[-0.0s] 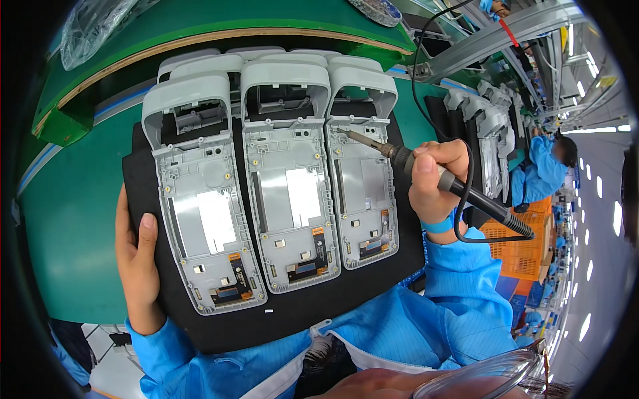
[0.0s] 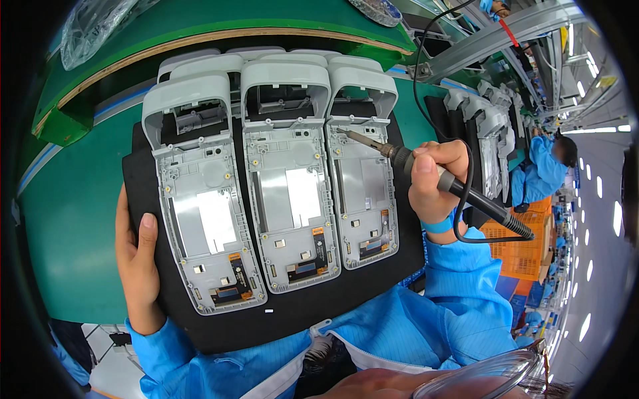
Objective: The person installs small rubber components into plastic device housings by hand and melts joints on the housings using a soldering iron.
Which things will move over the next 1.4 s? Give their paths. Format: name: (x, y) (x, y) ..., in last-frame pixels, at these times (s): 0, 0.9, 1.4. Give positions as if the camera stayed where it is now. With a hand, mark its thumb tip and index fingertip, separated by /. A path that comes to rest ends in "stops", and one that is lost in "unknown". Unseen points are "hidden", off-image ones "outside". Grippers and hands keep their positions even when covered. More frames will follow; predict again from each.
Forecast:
soldering iron: (439, 177) (427, 160) (391, 169)
right hand: (421, 158)/(424, 159) (414, 135)/(394, 137) (370, 147)/(359, 148)

